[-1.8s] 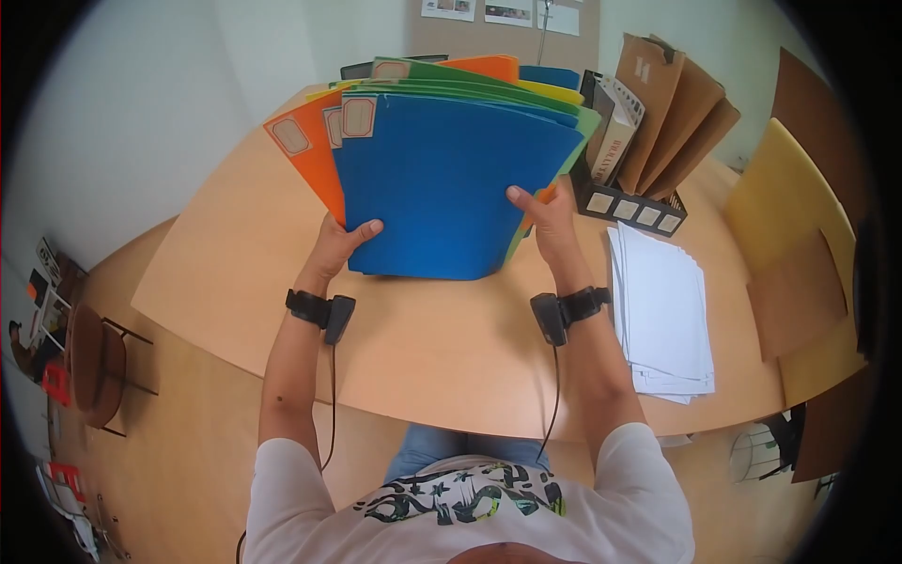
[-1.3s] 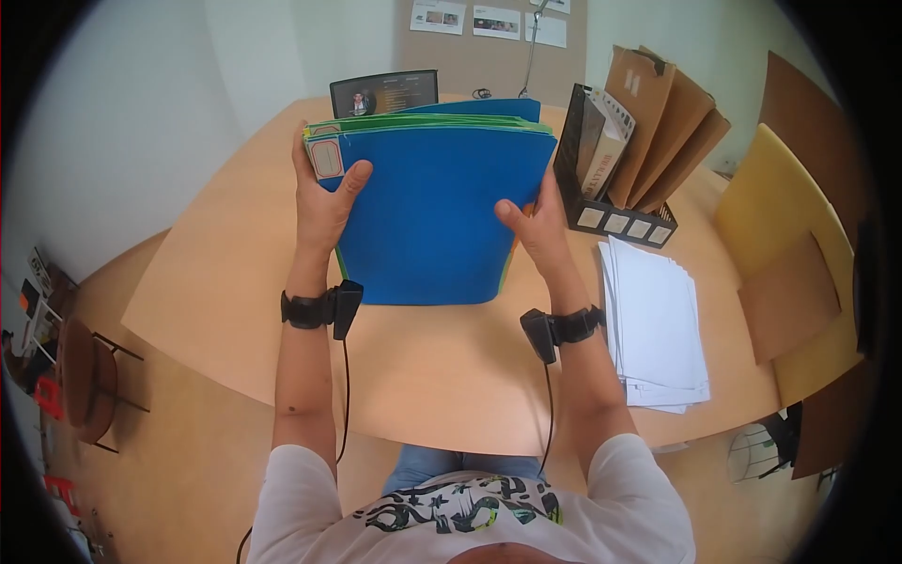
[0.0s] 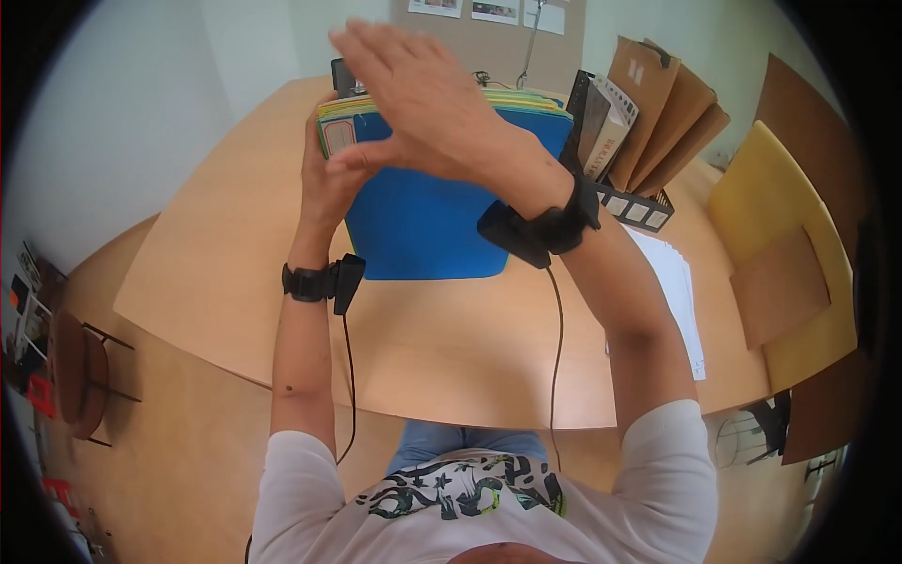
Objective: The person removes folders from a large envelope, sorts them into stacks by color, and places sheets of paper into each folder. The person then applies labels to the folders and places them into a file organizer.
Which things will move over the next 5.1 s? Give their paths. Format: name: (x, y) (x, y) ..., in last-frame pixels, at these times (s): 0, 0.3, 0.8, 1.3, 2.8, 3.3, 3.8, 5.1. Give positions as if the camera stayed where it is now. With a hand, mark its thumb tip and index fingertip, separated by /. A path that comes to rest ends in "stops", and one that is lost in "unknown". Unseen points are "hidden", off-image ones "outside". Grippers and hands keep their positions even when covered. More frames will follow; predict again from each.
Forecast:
stack of colored folders: (434, 190) (440, 190) (443, 189) (460, 181) (370, 287) (367, 279) stops
stack of white paper: (667, 289) (667, 289) (667, 289) (667, 289) (667, 289) (667, 289) (664, 313) (712, 249)
blue folder: (434, 197) (440, 197) (442, 196) (461, 184) (368, 284) (366, 276) stops
left hand: (388, 154)/(340, 99) (390, 146)/(351, 113) (382, 182)/(371, 153) (410, 182)/(371, 159) (321, 272)/(294, 254) (603, 299)/(590, 276) (640, 282)/(631, 284) (667, 256)/(664, 217)
right hand: (343, 169)/(342, 53) (398, 169)/(395, 74) (498, 212)/(514, 179) (505, 208)/(526, 197) (405, 292)/(423, 286) (636, 248)/(636, 248) (689, 307)/(692, 323) (722, 280)/(728, 258)

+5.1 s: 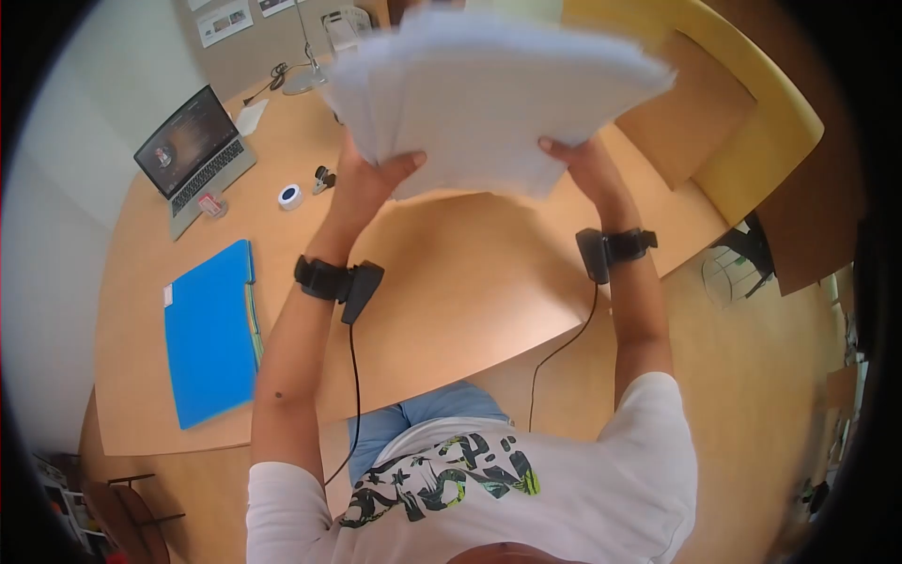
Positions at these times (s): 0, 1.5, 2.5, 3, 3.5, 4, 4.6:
stack of white paper: (486, 110) (500, 152) (465, 139) (476, 154) (454, 148) (467, 155) (489, 150)
left hand: (421, 157)/(398, 116) (468, 99)/outside (439, 198)/(414, 178) (445, 207)/(423, 182) (440, 197)/(426, 187) (445, 202)/(422, 177) (445, 128)/(372, 83)
right hand: (539, 137)/(546, 105) (544, 164)/(545, 127) (521, 170)/(517, 150) (531, 186)/(534, 144) (509, 149)/outside (524, 151)/(524, 33) (576, 124)/(566, 80)

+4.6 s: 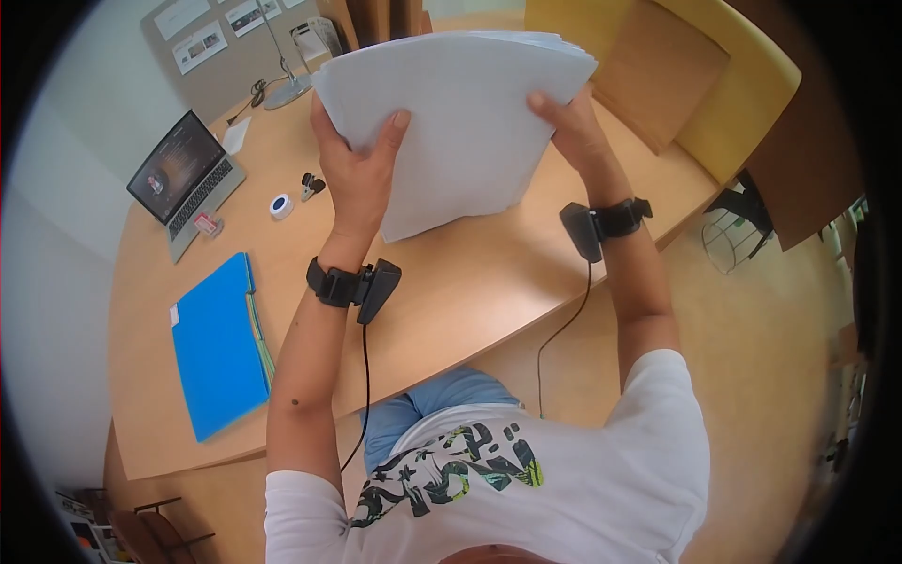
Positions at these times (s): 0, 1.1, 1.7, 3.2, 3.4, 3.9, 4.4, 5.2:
stack of white paper: (454, 130) (435, 225) (421, 234) stops
blue folder: (217, 345) (217, 345) (217, 345) (217, 345) (217, 345) (226, 339) (215, 350) (185, 371)
white paper sheets: hidden hidden hidden hidden hidden (432, 228) (425, 221) (247, 322)
left hand: (406, 115)/(335, 84) (401, 267)/(380, 236) (193, 378)/(176, 362) (268, 409)/(246, 376) (264, 414)/(245, 381) (239, 406)/(236, 382) (214, 401)/(202, 386) (179, 422)/(184, 408)
right hand: (532, 91)/(522, 54) (487, 231)/(485, 196) (465, 266)/(473, 215) (391, 356)/(382, 288) (412, 349)/(403, 283) (446, 308)/(436, 289) (446, 265)/(447, 253) (229, 403)/(227, 393)

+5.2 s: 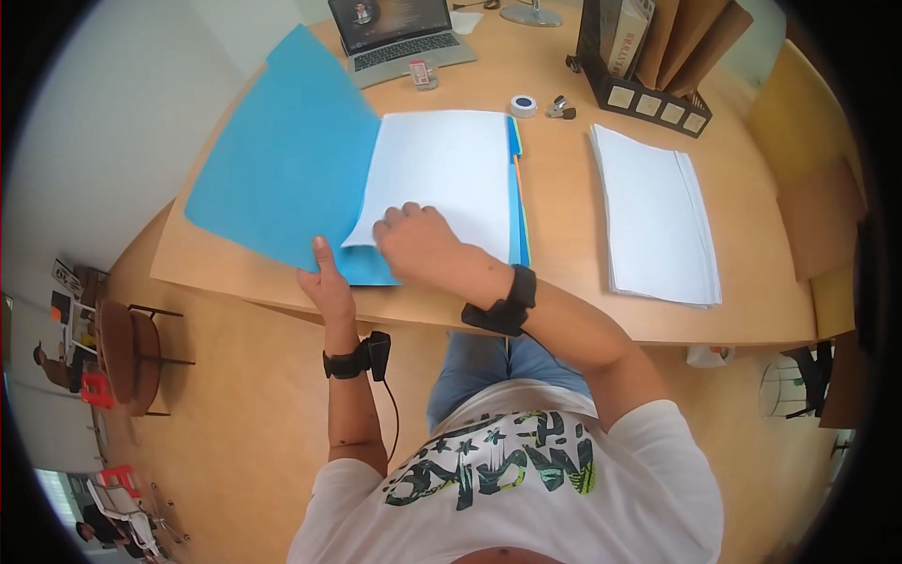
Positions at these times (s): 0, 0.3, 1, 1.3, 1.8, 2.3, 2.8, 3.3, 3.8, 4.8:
stack of colored folders: (444, 204) (444, 204) (444, 204) (444, 204) (444, 204) (463, 201) (540, 209) (537, 218) stops
stack of white paper: (654, 216) (654, 216) (654, 216) (661, 222) (699, 229) stops
blue folder: (369, 186) (368, 191) (390, 178) (388, 177) (389, 177) (398, 176) (469, 184) (536, 186) (547, 184) (493, 187)
white paper sheets: (440, 183) (439, 190) (460, 194) (460, 194) (460, 194) (467, 194) (548, 199) (595, 210) stops
small black and metal stapler: (561, 109) (561, 109) (561, 109) (561, 109) (561, 109) (561, 109) (561, 109) (561, 109) (561, 103) (561, 90)
left hand: (315, 237)/(324, 226) (320, 236)/(332, 231) (365, 247)/(356, 233) (358, 246)/(348, 232) (361, 247)/(349, 235) (370, 247)/(358, 238) (451, 249)/(448, 232) (483, 247)/(474, 222) (487, 258)/(489, 235) (444, 229)/(443, 228)
right hand: (391, 250)/(395, 238) (391, 265)/(398, 246) (611, 223)/(630, 176) (610, 233)/(609, 200) (657, 232)/(661, 196) (520, 203)/(518, 205) (604, 224)/(595, 217) (628, 214)/(651, 215) (558, 110)/(555, 106) (561, 75)/(555, 84)

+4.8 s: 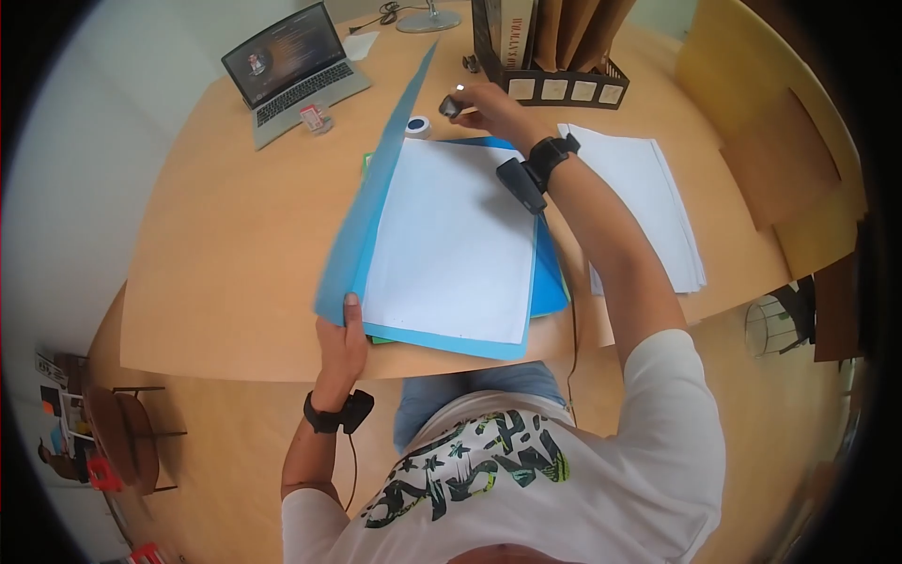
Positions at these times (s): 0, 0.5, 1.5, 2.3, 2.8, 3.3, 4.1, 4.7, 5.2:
blue folder: (395, 233) (370, 226) (434, 236) (445, 237) (445, 237) (445, 237) (445, 237) (449, 234) (422, 232)
white paper sheets: (452, 243) (452, 243) (452, 243) (452, 243) (452, 243) (452, 243) (452, 243) (538, 247) (511, 246)
small black and metal stapler: (452, 106) (422, 130) hidden (525, 130) stops
white label roll with blue core: (417, 127) (417, 127) (417, 127) (399, 113) (351, 210) (356, 219) (357, 198) (475, 111) (485, 117)
left hand: (350, 293)/(354, 287) (342, 292)/(340, 281) (390, 330)/(375, 282) (373, 307)/(350, 258) (362, 232)/(341, 184) (356, 235)/(349, 203) (371, 210)/(340, 169) (375, 242)/(347, 243) (344, 233)/(339, 237)
right hand: (451, 89)/(447, 99) (416, 115)/(418, 124) (506, 123)/(506, 118) (405, 123)/(405, 120) (357, 209)/(355, 200) (358, 168)/(355, 162) (356, 165)/(350, 182) (478, 111)/(465, 96) (495, 103)/(490, 94)

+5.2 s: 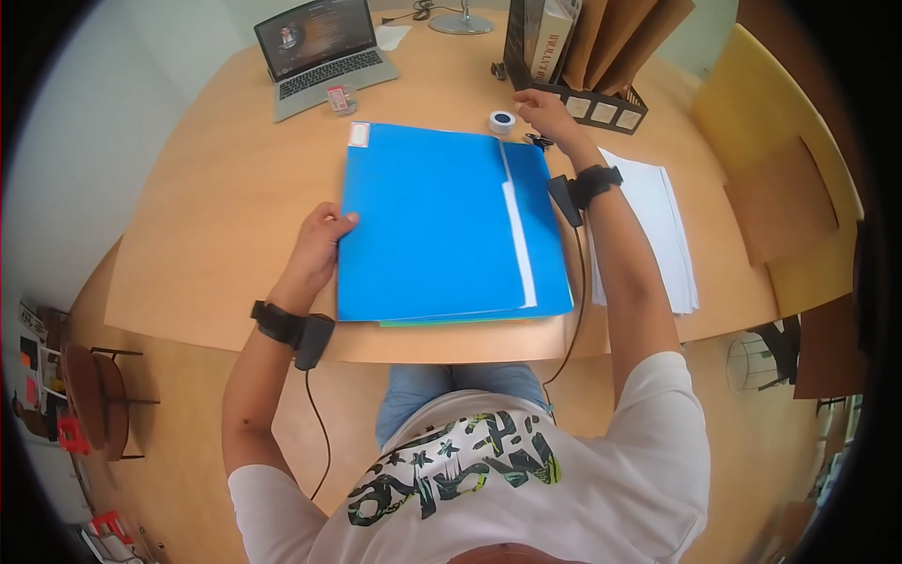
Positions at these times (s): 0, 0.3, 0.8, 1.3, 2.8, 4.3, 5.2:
blue folder: (430, 223) (330, 216) (282, 243) (300, 245) stops
white paper sheets: (519, 247) (404, 228) (331, 256) (326, 259) (326, 259) (326, 259) hidden
blue folder: (543, 233) (543, 233) (543, 233) (543, 233) (543, 233) (459, 215) (388, 199)
left hand: (354, 212)/(348, 216) (264, 216)/(264, 211) (271, 219)/(250, 191) (335, 237)/(315, 193) (528, 318)/(590, 292) (457, 299)/(470, 276) (363, 262)/(362, 276)
right hand: (518, 108)/(515, 99) (536, 180)/(542, 162) (530, 221)/(541, 200) (533, 222)/(542, 201) (678, 250)/(691, 251) (545, 144)/(549, 143) (547, 151)/(546, 147)

